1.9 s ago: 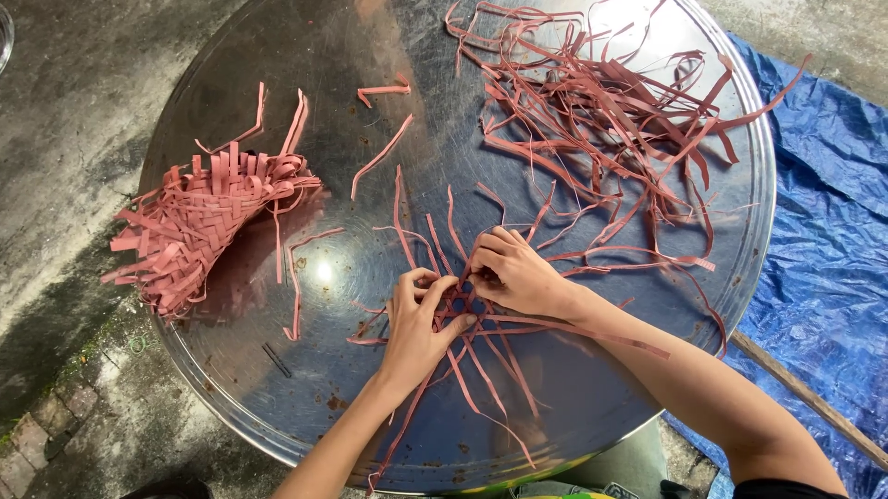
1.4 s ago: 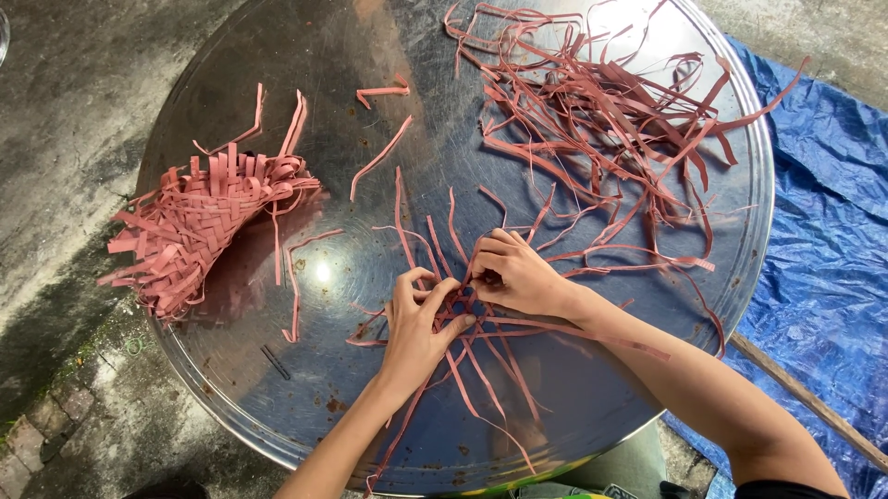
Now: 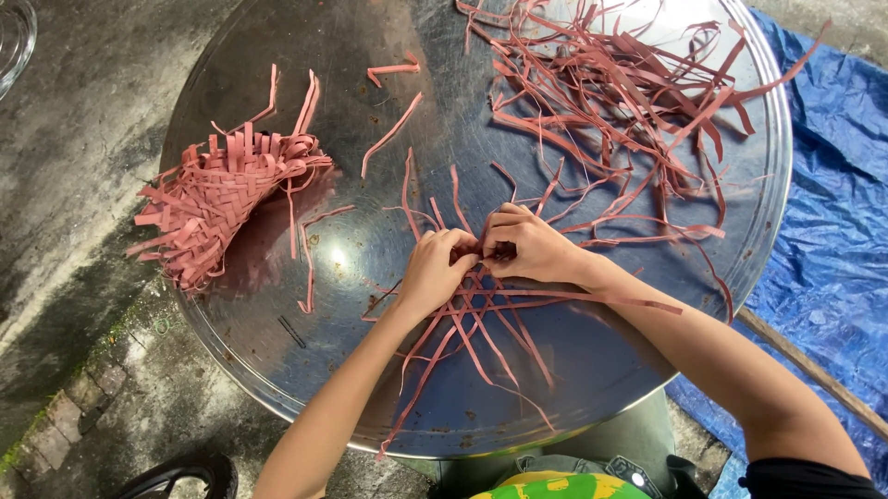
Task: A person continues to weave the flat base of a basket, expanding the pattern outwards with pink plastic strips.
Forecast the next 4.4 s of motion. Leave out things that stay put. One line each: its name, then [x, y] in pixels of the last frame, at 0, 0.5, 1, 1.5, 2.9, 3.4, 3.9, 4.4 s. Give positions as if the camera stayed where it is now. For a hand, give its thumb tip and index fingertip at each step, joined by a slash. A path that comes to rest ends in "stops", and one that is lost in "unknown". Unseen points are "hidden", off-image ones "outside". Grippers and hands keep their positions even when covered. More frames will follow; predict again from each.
left hand: [476, 259]/[476, 246] [474, 254]/[473, 248] [486, 264]/[474, 236] [477, 256]/[486, 252] [466, 249]/[419, 201] [492, 299]/[489, 263] [492, 302]/[468, 276] [478, 317]/[471, 284]
right hand: [484, 264]/[491, 259] [490, 258]/[501, 256] [490, 266]/[498, 261] [491, 266]/[505, 264] [489, 268]/[505, 266] [499, 267]/[503, 266] [510, 264]/[489, 260] [516, 277]/[485, 264]

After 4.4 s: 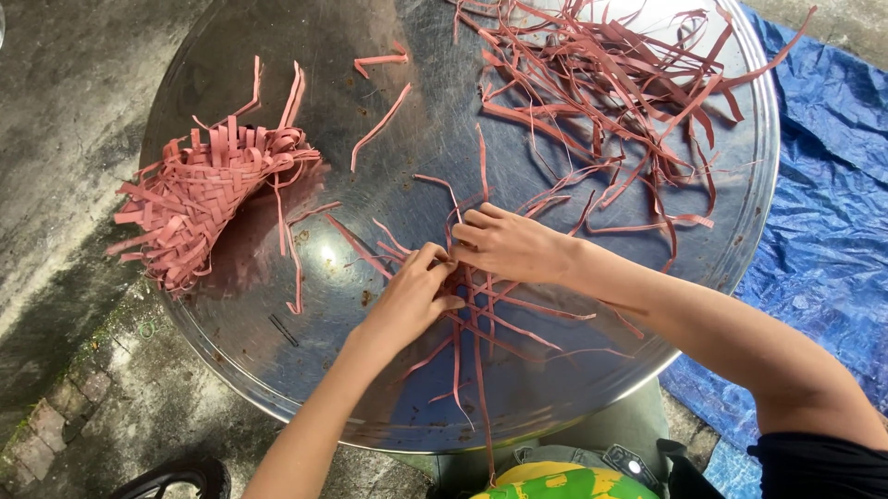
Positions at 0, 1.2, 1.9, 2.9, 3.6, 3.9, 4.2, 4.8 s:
left hand: [462, 305]/[454, 273] [474, 264]/[472, 255] [462, 252]/[475, 255] [466, 257]/[473, 248] [478, 248]/[476, 249] [475, 251]/[474, 254] [476, 252]/[474, 255] [452, 237]/[443, 238]
right hand: [498, 265]/[468, 252] [493, 253]/[480, 243] [480, 233]/[470, 231] [489, 246]/[487, 244] [485, 256]/[495, 254] [486, 263]/[499, 260] [488, 264]/[502, 262] [484, 230]/[486, 232]

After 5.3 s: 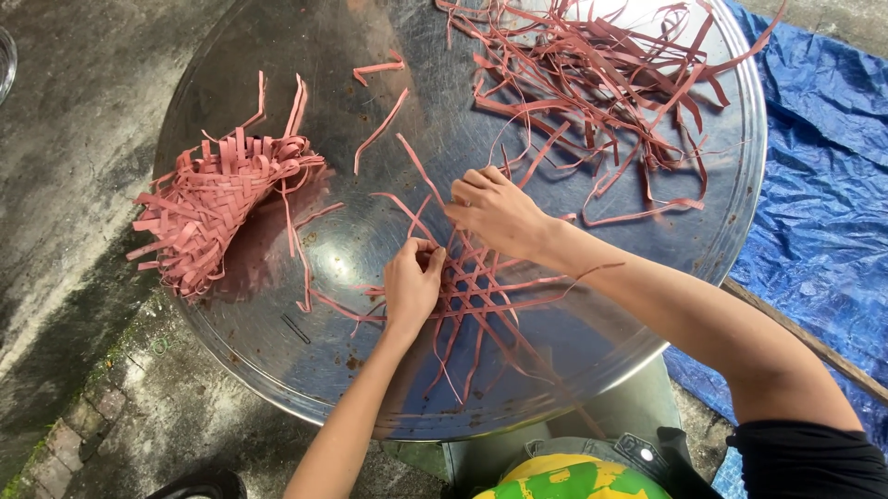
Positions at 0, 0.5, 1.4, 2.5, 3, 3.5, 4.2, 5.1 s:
left hand: [440, 250]/[437, 254] [446, 259]/[455, 247] [494, 306]/[454, 271] [491, 282]/[451, 247] [497, 284]/[444, 233] [497, 284]/[445, 245] [493, 280]/[450, 245] [494, 284]/[453, 258]
right hand: [455, 223]/[466, 218] [468, 249]/[467, 237] [464, 246]/[464, 250] [473, 247]/[459, 247] [487, 247]/[450, 237] [446, 242]/[447, 239] [471, 240]/[469, 241] [465, 239]/[467, 245]

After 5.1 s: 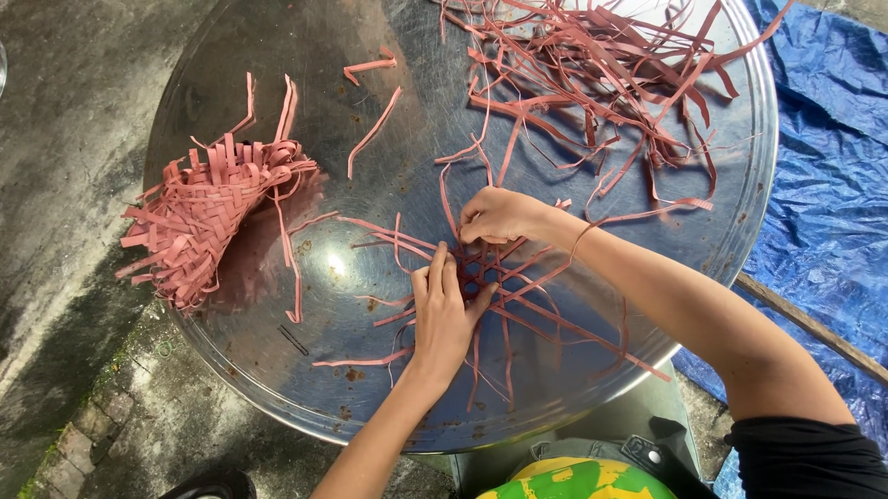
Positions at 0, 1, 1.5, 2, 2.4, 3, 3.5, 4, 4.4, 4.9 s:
left hand: [497, 285]/[455, 259] [497, 288]/[457, 254] [489, 296]/[444, 245] [450, 291]/[455, 258] [445, 288]/[454, 260] [469, 250]/[463, 237] [445, 244]/[438, 243] [435, 245]/[431, 254] [440, 252]/[442, 247] [444, 250]/[447, 245]
right hand: [466, 238]/[468, 244] [471, 244]/[473, 233] [472, 247]/[472, 237] [471, 249]/[473, 239] [469, 248]/[470, 236] [475, 245]/[467, 230] [456, 229]/[458, 235] [492, 167]/[462, 134] [478, 255]/[476, 257] [470, 230]/[471, 230]

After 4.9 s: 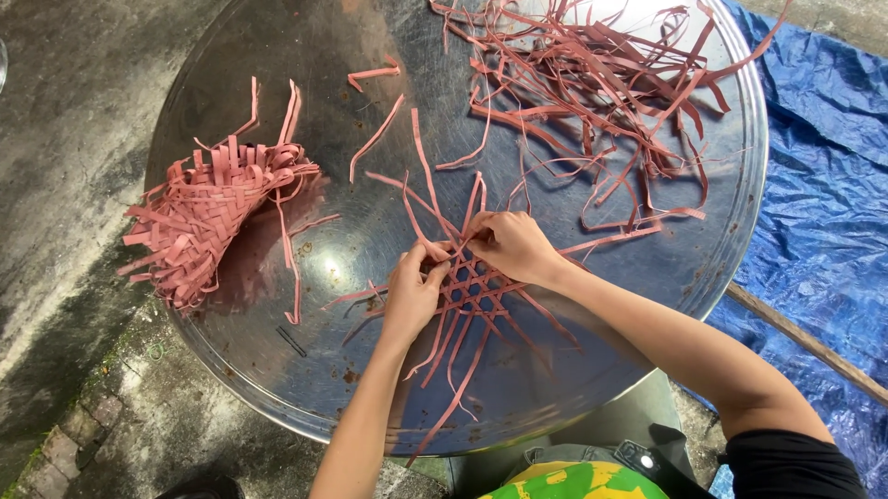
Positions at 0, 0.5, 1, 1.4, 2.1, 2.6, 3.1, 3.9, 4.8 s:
flat woven base of pink strips: [469, 281] [470, 283] [472, 285] [471, 283] [470, 286] [470, 294] [470, 295] [473, 299] [472, 302]
left hand: [447, 262]/[451, 258] [447, 267]/[444, 268] [451, 266]/[449, 266] [459, 256]/[458, 256] [451, 252]/[453, 251] [452, 245]/[448, 245] [440, 252]/[440, 255] [469, 267]/[465, 260] [462, 262]/[457, 255]
right hand: [473, 244]/[474, 243] [479, 243]/[478, 242] [469, 244]/[460, 240] [468, 251]/[466, 248] [476, 242]/[466, 239] [468, 252]/[477, 253] [475, 264]/[485, 257] [477, 257]/[482, 257] [471, 266]/[486, 260]

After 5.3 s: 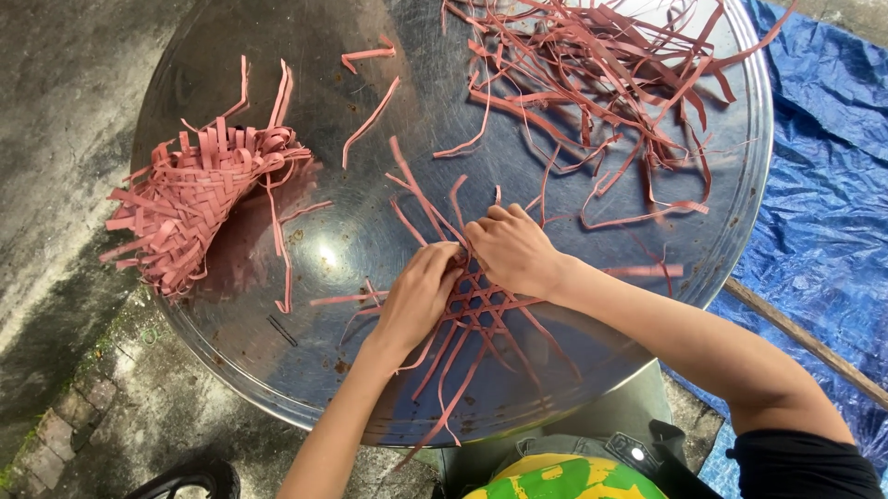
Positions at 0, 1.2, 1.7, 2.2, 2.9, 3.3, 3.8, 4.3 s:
flat woven base of pink strips: [475, 292] [492, 284] stops
left hand: [458, 271]/[461, 251] [474, 268]/[462, 271] [470, 265]/[462, 276] [473, 266]/[458, 278] [466, 264]/[463, 270] [470, 265]/[459, 275] [475, 255]/[472, 247] [472, 255]/[477, 255]
right hand: [477, 251]/[485, 251] [460, 244]/[480, 231] [637, 136]/[579, 100] [581, 199]/[572, 189] [484, 228]/[481, 228] [485, 243]/[494, 242] [489, 249]/[499, 248] [490, 248]/[502, 243]

